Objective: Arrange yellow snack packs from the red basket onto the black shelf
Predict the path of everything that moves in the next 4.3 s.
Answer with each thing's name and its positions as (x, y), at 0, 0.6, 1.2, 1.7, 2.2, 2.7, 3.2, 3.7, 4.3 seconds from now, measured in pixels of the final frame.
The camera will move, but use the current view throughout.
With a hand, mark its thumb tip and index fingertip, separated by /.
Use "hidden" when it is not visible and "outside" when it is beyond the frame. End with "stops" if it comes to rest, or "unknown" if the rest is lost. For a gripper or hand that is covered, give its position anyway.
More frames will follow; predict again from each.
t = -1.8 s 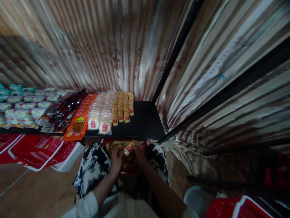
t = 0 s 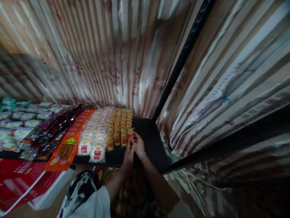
yellow snack pack: hidden hidden hidden hidden hidden hidden (122, 178) (119, 146) (117, 143)
left hand: (133, 145)/(131, 139) (131, 145)/(130, 139) (127, 158)/(130, 155) unknown
right hand: (131, 138)/(132, 131) (131, 139)/(131, 134) (134, 143)/(134, 138) (126, 187)/(122, 186) (128, 185)/(125, 184) (127, 183)/(127, 175) (124, 186)/(124, 177) (121, 151)/(122, 144) (120, 148)/(120, 140)

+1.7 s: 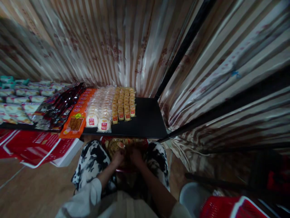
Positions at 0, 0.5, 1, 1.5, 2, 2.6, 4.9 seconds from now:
yellow snack pack: hidden hidden hidden (127, 143) (124, 119) (122, 117) (121, 118)
right hand: (130, 150)/(127, 150) (132, 150)/(129, 150) (131, 148)/(131, 143) (129, 148)/(129, 142) (126, 123)/(126, 118) (125, 121)/(125, 115) unknown

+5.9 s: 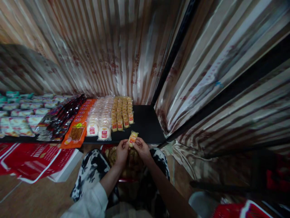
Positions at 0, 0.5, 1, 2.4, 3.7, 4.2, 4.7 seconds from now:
yellow snack pack: (133, 139) (134, 122) (131, 122) stops
yellow snack pack: hidden hidden hidden hidden hidden (124, 156) (126, 149)
left hand: (130, 142)/(129, 141) (131, 132)/(132, 127) (129, 133)/(130, 126) (131, 133)/(133, 128) unknown
right hand: (132, 143)/(133, 138) (136, 126)/(135, 121) (133, 124)/(133, 119) (135, 125)/(136, 120) (124, 163)/(120, 156) (126, 158)/(124, 157) (127, 152)/(125, 148)

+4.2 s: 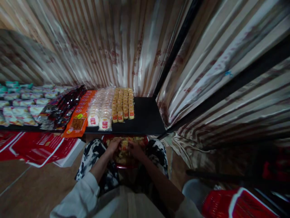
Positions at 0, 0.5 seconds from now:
yellow snack pack: (125, 145) (127, 139)
right hand: (127, 148)/(125, 146) (127, 142)/(126, 138)

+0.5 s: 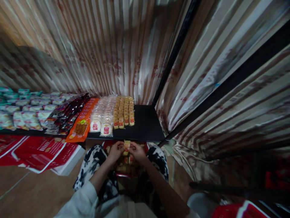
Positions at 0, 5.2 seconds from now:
yellow snack pack: (127, 145) (136, 102)

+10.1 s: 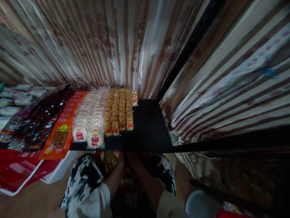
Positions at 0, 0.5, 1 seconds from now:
right hand: (128, 151)/(124, 150) (130, 154)/(128, 149) (132, 165)/(128, 157)

